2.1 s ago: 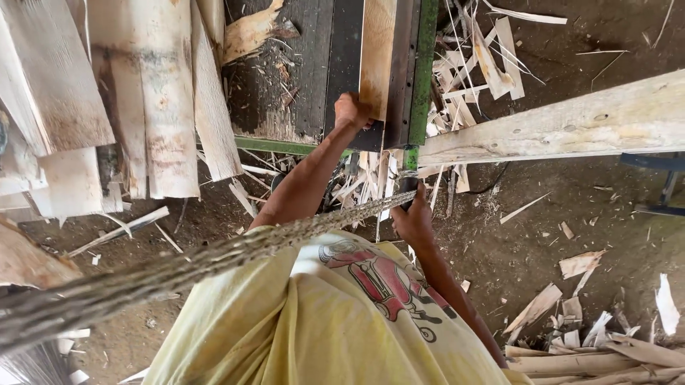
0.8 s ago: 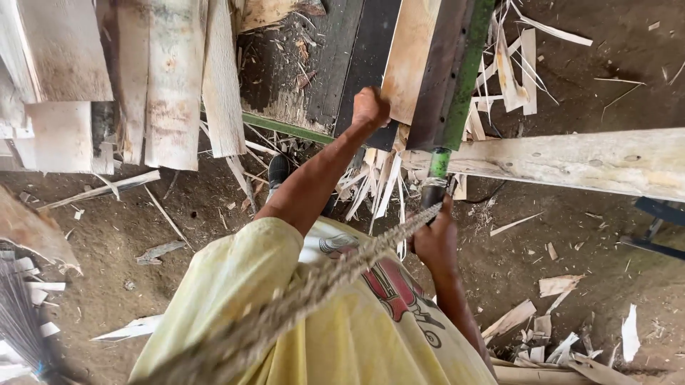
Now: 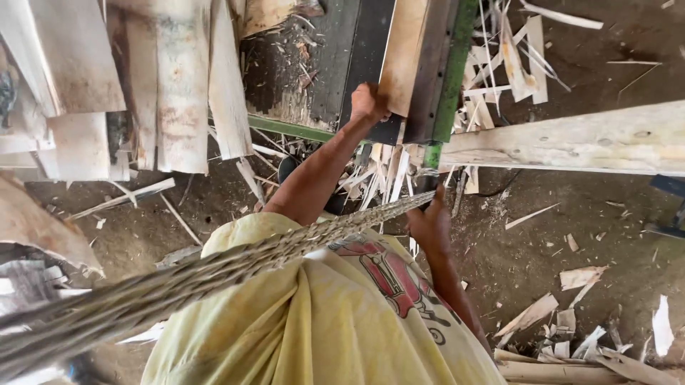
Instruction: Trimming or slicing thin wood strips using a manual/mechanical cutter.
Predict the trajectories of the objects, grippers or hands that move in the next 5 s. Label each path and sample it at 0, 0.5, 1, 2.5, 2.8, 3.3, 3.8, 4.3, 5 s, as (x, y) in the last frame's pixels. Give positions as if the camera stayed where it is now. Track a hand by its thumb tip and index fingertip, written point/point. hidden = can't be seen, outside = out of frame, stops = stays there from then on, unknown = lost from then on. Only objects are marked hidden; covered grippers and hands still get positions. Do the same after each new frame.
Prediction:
green cutter blade lever with black handle: (444, 91) outside stops
stack of short veneer strips: (405, 51) (397, 98) (403, 120) (160, 160) outside hidden hidden hidden hidden
left hand: (384, 95)/(387, 98) (367, 154)/(367, 154) (375, 175)/(384, 169) (246, 245)/(250, 219) (130, 292)/(149, 250) (115, 265)/(120, 249) (178, 202)/(176, 187) (167, 179)/(169, 163) outside
right hand: (411, 205)/(428, 181) (426, 184)/(417, 170) (401, 173)/(381, 163) (206, 208)/(192, 183) outside (26, 310)/(11, 292) (236, 241)/(227, 229) (247, 207)/(247, 195) (166, 179)/(169, 169)

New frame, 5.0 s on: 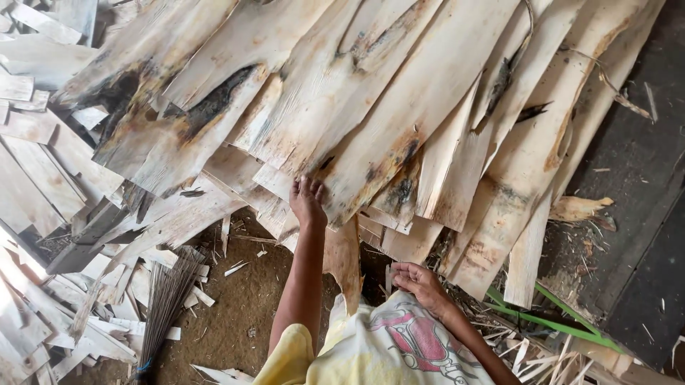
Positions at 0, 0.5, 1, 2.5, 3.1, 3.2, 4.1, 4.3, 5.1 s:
long veneer sheet with ragged holes: (337, 80) (330, 74) (418, 121) (443, 142) (485, 199) (486, 202) (503, 208) (505, 209) (485, 205)
left hand: (303, 178)/(296, 175) (300, 160)/(303, 164) (395, 253)/(398, 250) (517, 208)/(509, 189) (424, 265)/(420, 224) (408, 269)/(401, 229) (376, 254)/(369, 233) (442, 254)/(442, 254) (497, 225)/(492, 212)
right hand: (398, 278)/(392, 267) (402, 249)/(397, 238) (427, 221)/(422, 216) (408, 270)/(409, 255) outside/(524, 384) (536, 377)/(525, 370) (528, 356)/(528, 349) (544, 368)/(533, 348) (519, 372)/(516, 358)

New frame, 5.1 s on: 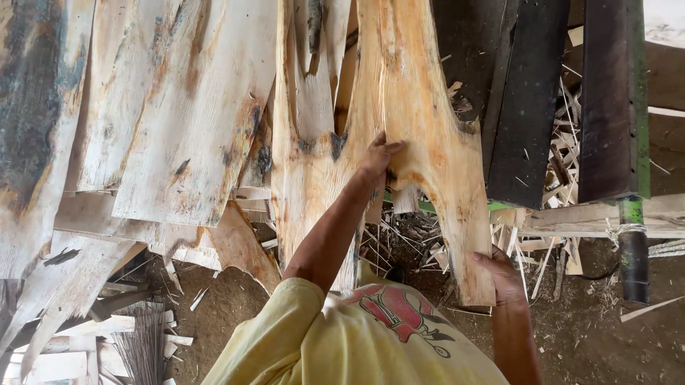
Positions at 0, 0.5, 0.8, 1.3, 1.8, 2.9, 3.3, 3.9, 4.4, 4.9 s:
long veneer sheet with ragged holes: (383, 128) (382, 125) (382, 120) (383, 120) (388, 119) (371, 137) (387, 142) (466, 130) (467, 145) (455, 158)
left hand: (401, 141)/(395, 131) (411, 144)/(408, 126) (414, 143)/(411, 132) (406, 151)/(394, 142) (410, 140)/(403, 131) (305, 235)/(292, 226) (331, 197)/(343, 185) (381, 204)/(363, 171) (376, 212)/(378, 203) (377, 215)/(371, 197)
right hand: (474, 256)/(470, 245) (445, 259)/(442, 247) (444, 258)/(441, 244) (470, 262)/(484, 240) (457, 266)/(486, 243) (455, 197)/(467, 169) (445, 179)/(459, 155) (414, 181)/(418, 183) (473, 275)/(494, 264) (507, 287)/(514, 278)

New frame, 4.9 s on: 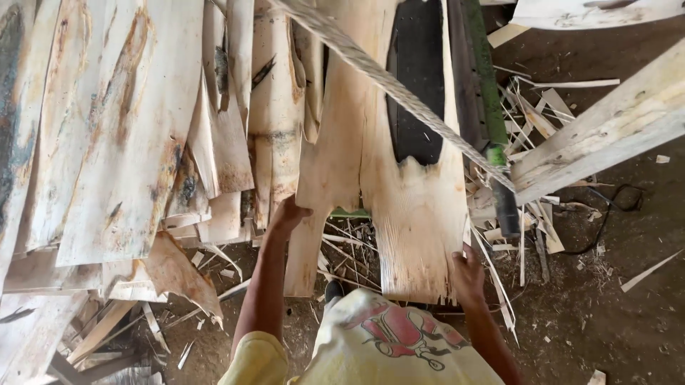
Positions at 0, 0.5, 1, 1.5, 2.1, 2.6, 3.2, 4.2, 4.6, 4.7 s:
green cutter blade lever with black handle: (479, 96) (479, 96) (479, 96) (471, 104) (469, 101) (473, 101) (460, 104) (473, 94) stops
long veneer sheet with ragged holes: (369, 150) (392, 177) (405, 178) (404, 164) (409, 142) (407, 136) (388, 137) (394, 116) (407, 133) (407, 141)
left hand: (315, 213)/(310, 201) (366, 241)/(363, 221) (357, 242)/(355, 226) (363, 237)/(363, 224) (389, 211)/(389, 205) (380, 184)/(383, 189) (375, 186)/(373, 189) (396, 123)/(396, 118) (388, 154)/(387, 143) (391, 167)/(389, 155)
right hand: (457, 253)/(465, 244) (492, 265)/(491, 256) (517, 275)/(520, 267) (535, 218)/(511, 207) (476, 210)/(489, 185) (484, 206)/(500, 183) (466, 214)/(481, 197) (475, 207)/(490, 192) stops

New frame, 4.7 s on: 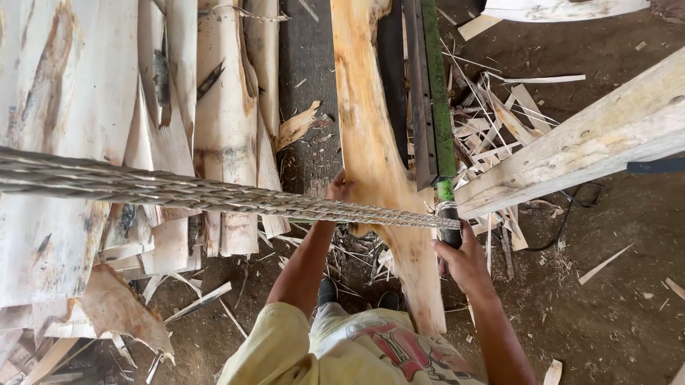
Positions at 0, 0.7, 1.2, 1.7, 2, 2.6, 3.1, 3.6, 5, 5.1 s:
green cutter blade lever with black handle: (431, 112) (426, 114) (419, 119) (412, 114) (409, 115) (412, 119) (412, 116) (421, 118) (403, 115) (401, 108)
long veneer sheet with ragged holes: (372, 150) (382, 153) (389, 152) (392, 139) (392, 135) (391, 140) (392, 135) (392, 132) (388, 131) (388, 118)
left hand: (355, 178)/(354, 164) (368, 186)/(359, 161) (376, 187)/(358, 160) (385, 173)/(370, 150) (386, 166)/(373, 144) (385, 176)/(375, 158) (385, 160)/(374, 142) (386, 157)/(377, 139) (383, 154)/(373, 141) (384, 151)/(374, 137)
right hand: (433, 243)/(447, 223) (433, 243)/(442, 223) (428, 240)/(441, 216) (423, 241)/(434, 215) (423, 239)/(434, 217) (425, 243)/(431, 222) (424, 238)/(433, 218) (428, 239)/(437, 219) (417, 235)/(428, 214) (412, 229)/(422, 212)

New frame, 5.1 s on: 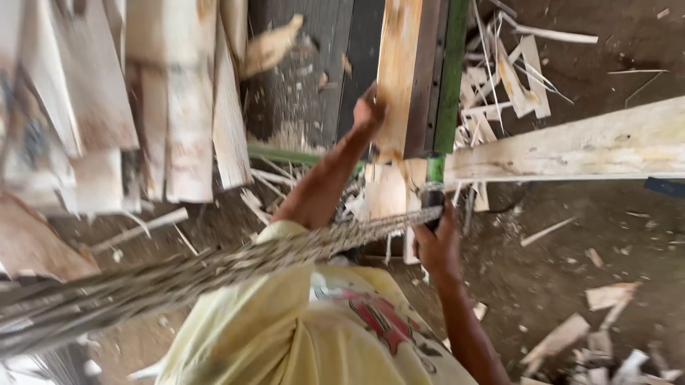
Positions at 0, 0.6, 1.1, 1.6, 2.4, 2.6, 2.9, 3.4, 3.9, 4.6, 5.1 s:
green cutter blade lever with black handle: (439, 91) (420, 99) (419, 92) (405, 99) (461, 131) (461, 131) (461, 131) (461, 113) (430, 116) (446, 111) (440, 109)
long veneer sheet with ragged holes: (397, 75) (397, 82) (397, 86) (387, 85) (380, 115) (341, 97) (212, 72) (223, 85) (204, 83) (287, 136) (279, 147)
left hand: (385, 115)/(377, 95) (380, 111)/(380, 78) (380, 111)/(375, 78) (370, 117)/(369, 84) (364, 160)/(369, 156) (361, 146)/(365, 139) (325, 119)/(323, 114) (331, 101)/(328, 101) (321, 97)/(319, 95) (231, 178)/(231, 170) (278, 169)/(292, 168)
right hand: (411, 224)/(424, 205) (408, 217)/(427, 200) (417, 217)/(430, 204) (402, 222)/(418, 205) (383, 251)/(383, 235) (402, 241)/(403, 225) (493, 223)/(469, 209) (447, 229)/(465, 194) (407, 230)/(426, 213) (422, 232)/(435, 225) (423, 232)/(442, 216)

